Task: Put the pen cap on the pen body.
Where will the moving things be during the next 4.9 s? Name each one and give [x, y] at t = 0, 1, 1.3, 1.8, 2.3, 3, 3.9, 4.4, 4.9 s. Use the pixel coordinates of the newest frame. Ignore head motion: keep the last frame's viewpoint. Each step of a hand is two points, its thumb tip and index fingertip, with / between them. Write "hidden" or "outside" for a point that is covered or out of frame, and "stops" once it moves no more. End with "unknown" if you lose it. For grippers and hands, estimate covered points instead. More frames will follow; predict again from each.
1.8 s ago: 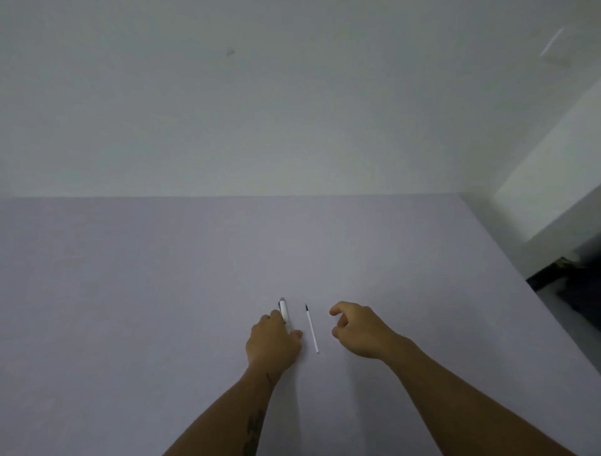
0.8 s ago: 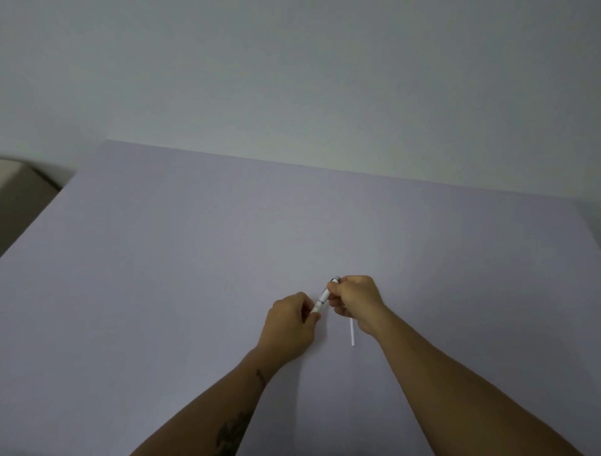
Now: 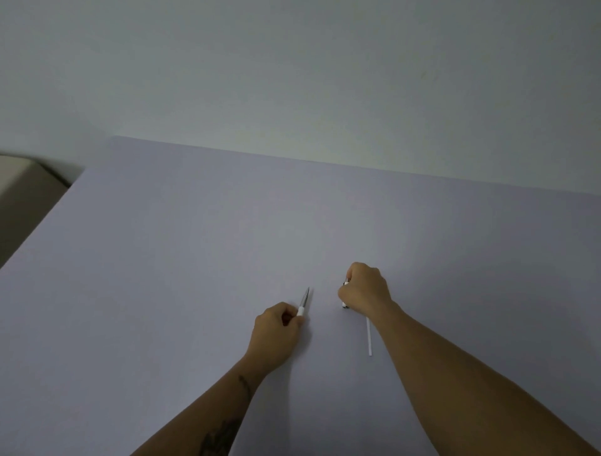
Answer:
white pen body: [300, 313] [344, 326] [357, 329] [350, 324] [344, 340] [343, 347] [333, 346] [331, 342] [327, 340]
silver pen tip section: [306, 297] [354, 318] [367, 321] [361, 315] [365, 314] [362, 313] [354, 311] [351, 307] [348, 309]
left hand: [298, 316]/[301, 320] [347, 332]/[341, 331] [355, 332]/[355, 336] [348, 327]/[349, 332] [353, 325]/[354, 333] [353, 332]/[355, 336] [343, 331]/[345, 336] [340, 328]/[341, 332] [337, 328]/[336, 333]
right hand: [352, 291]/[350, 285] [357, 309]/[355, 321] [372, 316]/[362, 319] [366, 310]/[355, 312] [363, 303]/[361, 314] [363, 305]/[354, 312] [355, 305]/[344, 305] [357, 300]/[342, 304] [350, 302]/[341, 307]

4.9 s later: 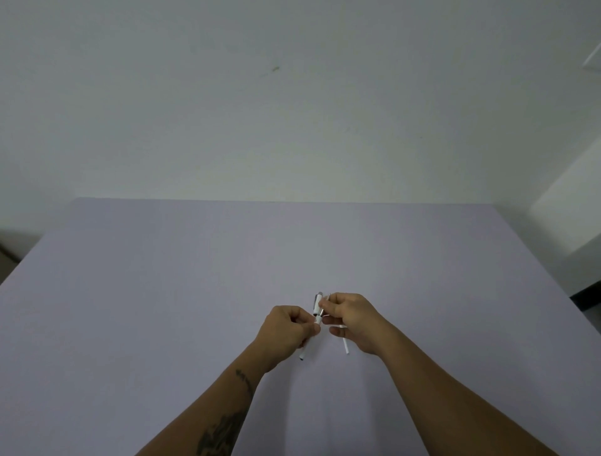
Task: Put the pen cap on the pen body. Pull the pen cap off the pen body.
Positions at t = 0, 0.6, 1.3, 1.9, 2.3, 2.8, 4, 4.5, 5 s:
white pen body: [310, 338] [311, 336] [310, 338] [311, 340] [311, 342] [308, 344] [298, 344] [294, 345] [307, 338]
silver pen tip section: [323, 308] [324, 308] [323, 308] [322, 311] [322, 311] [322, 314] [344, 295] [327, 315] [326, 320]
left hand: [317, 326]/[316, 329] [319, 324]/[319, 327] [317, 325]/[317, 328] [316, 326]/[319, 330] [316, 327]/[319, 330] [313, 327]/[319, 332] [303, 330]/[306, 335] [298, 330]/[299, 338] [308, 332]/[309, 338]
right hand: [324, 303]/[317, 309] [325, 301]/[320, 309] [324, 307]/[316, 309] [323, 304]/[317, 309] [322, 305]/[316, 309] [321, 311]/[316, 315] [343, 295]/[339, 301] [331, 323]/[330, 307] [333, 325]/[328, 322]

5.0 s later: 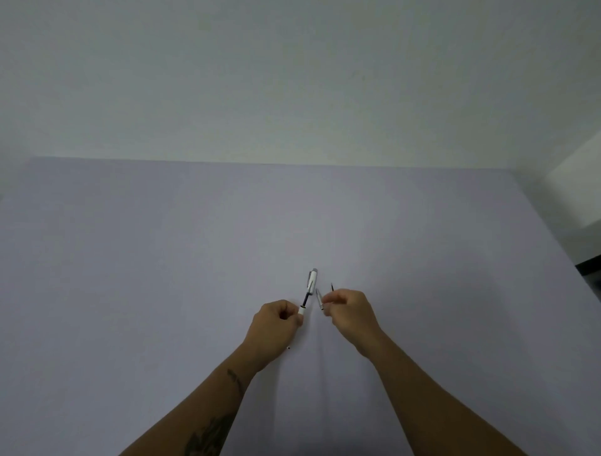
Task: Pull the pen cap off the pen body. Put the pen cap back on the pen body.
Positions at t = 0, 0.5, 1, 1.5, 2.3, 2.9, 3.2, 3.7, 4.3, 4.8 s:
white pen body: [298, 322] [320, 314] [306, 314] [303, 320] [291, 327] [291, 320] [284, 316] [284, 326] [302, 336] [314, 334]
silver pen tip section: [319, 299] [319, 299] [319, 299] [319, 299] [319, 299] [319, 299] [317, 293] [311, 284] [322, 285] [331, 308]
white ink refill: [332, 288] [332, 288] [332, 288] [348, 296] [325, 295] [298, 292] [288, 288] [284, 295] [321, 321] hidden
clear refill with dark ink: [306, 298] [370, 282] [355, 291] [366, 323] stops
left hand: [299, 315]/[300, 321] [320, 314]/[319, 320] [305, 309]/[308, 318] [303, 320]/[309, 320] [289, 333]/[296, 333] [290, 322]/[296, 317] [285, 315]/[285, 312] [287, 324]/[285, 319] [306, 333]/[309, 328] [318, 332]/[323, 330]
right hand: [327, 307]/[321, 304] [359, 279]/[355, 282] [354, 297]/[352, 293] [340, 307]/[342, 304] [323, 287]/[318, 294] [337, 295]/[327, 284] [324, 300]/[325, 295] [314, 289]/[309, 286] [326, 284]/[320, 283] [334, 302]/[335, 308]

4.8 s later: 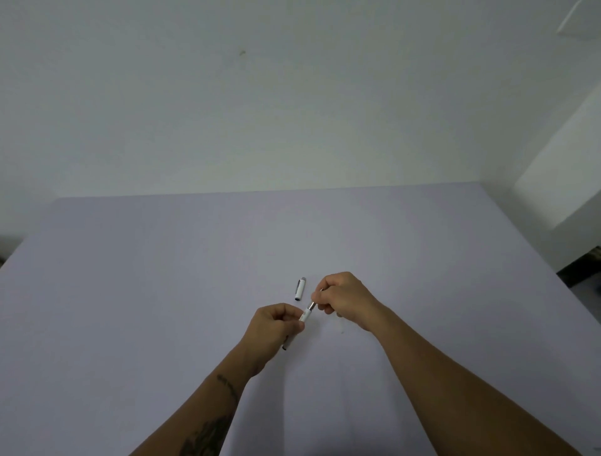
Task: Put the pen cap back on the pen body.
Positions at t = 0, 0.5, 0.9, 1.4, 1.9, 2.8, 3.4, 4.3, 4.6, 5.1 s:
white pen body: [299, 326] [339, 331] [365, 343] [341, 344] [256, 330] [258, 320] [242, 319] [234, 318] [235, 318] [242, 313]
silver pen tip section: [314, 304] [349, 304] [371, 314] [349, 313] [275, 297] [275, 288] [263, 286] [257, 286] [256, 290] [262, 289]
left hand: [302, 324]/[306, 321] [342, 330]/[347, 326] [369, 340]/[376, 336] [344, 341]/[351, 336] [261, 323]/[264, 319] [264, 312]/[267, 309] [249, 314]/[249, 310] [241, 313]/[241, 309] [243, 313]/[243, 310] [247, 310]/[248, 307]
right hand: [315, 296]/[316, 301] [356, 303]/[349, 302] [374, 306]/[374, 313] [349, 304]/[358, 311] [272, 296]/[269, 301] [267, 279]/[262, 283] [253, 285]/[247, 288] [256, 283]/[242, 284] [248, 280]/[251, 290] [256, 281]/[253, 288]

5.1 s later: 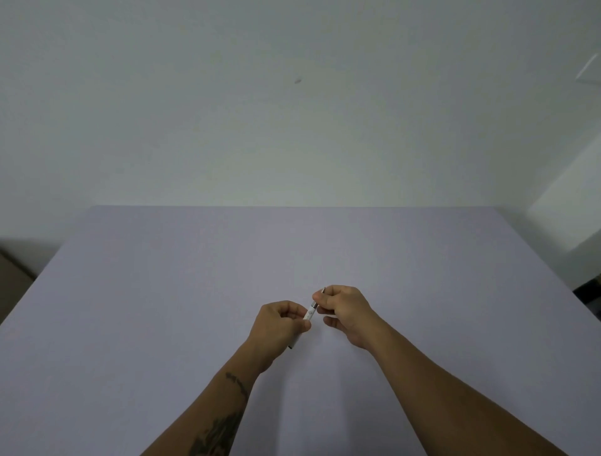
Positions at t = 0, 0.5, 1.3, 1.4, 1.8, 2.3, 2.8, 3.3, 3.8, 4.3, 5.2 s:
white pen body: [303, 325] [312, 324] [316, 311] [316, 311] [317, 312] [315, 311] [306, 313] [296, 326] [293, 336] [293, 332] [349, 339]
white pen cap with clip: [340, 299] [340, 299] [340, 299] [340, 299] [340, 299] [340, 299] [340, 299] [329, 299] [315, 284] [306, 294] [345, 305]
silver pen tip section: [317, 302] [325, 300] [323, 303] [322, 303] [324, 305] [321, 303] [310, 296] [301, 301] [303, 307] hidden hidden
left hand: [308, 322]/[309, 319] [316, 320]/[319, 318] [315, 316]/[317, 313] [315, 316]/[317, 313] [315, 317]/[318, 314] [313, 316]/[316, 314] [305, 318]/[310, 314] [293, 325]/[302, 321] [293, 334]/[300, 329] [295, 329]/[300, 326] [310, 350]/[302, 320]
right hand: [315, 294]/[313, 301] [324, 295]/[318, 297] [321, 293]/[323, 302] [320, 295]/[317, 299] [317, 295]/[330, 303] [320, 298]/[318, 301] [346, 296]/[350, 300] [330, 297]/[336, 308] [314, 290]/[311, 285] [307, 299]/[301, 283] [348, 319]/[344, 320]

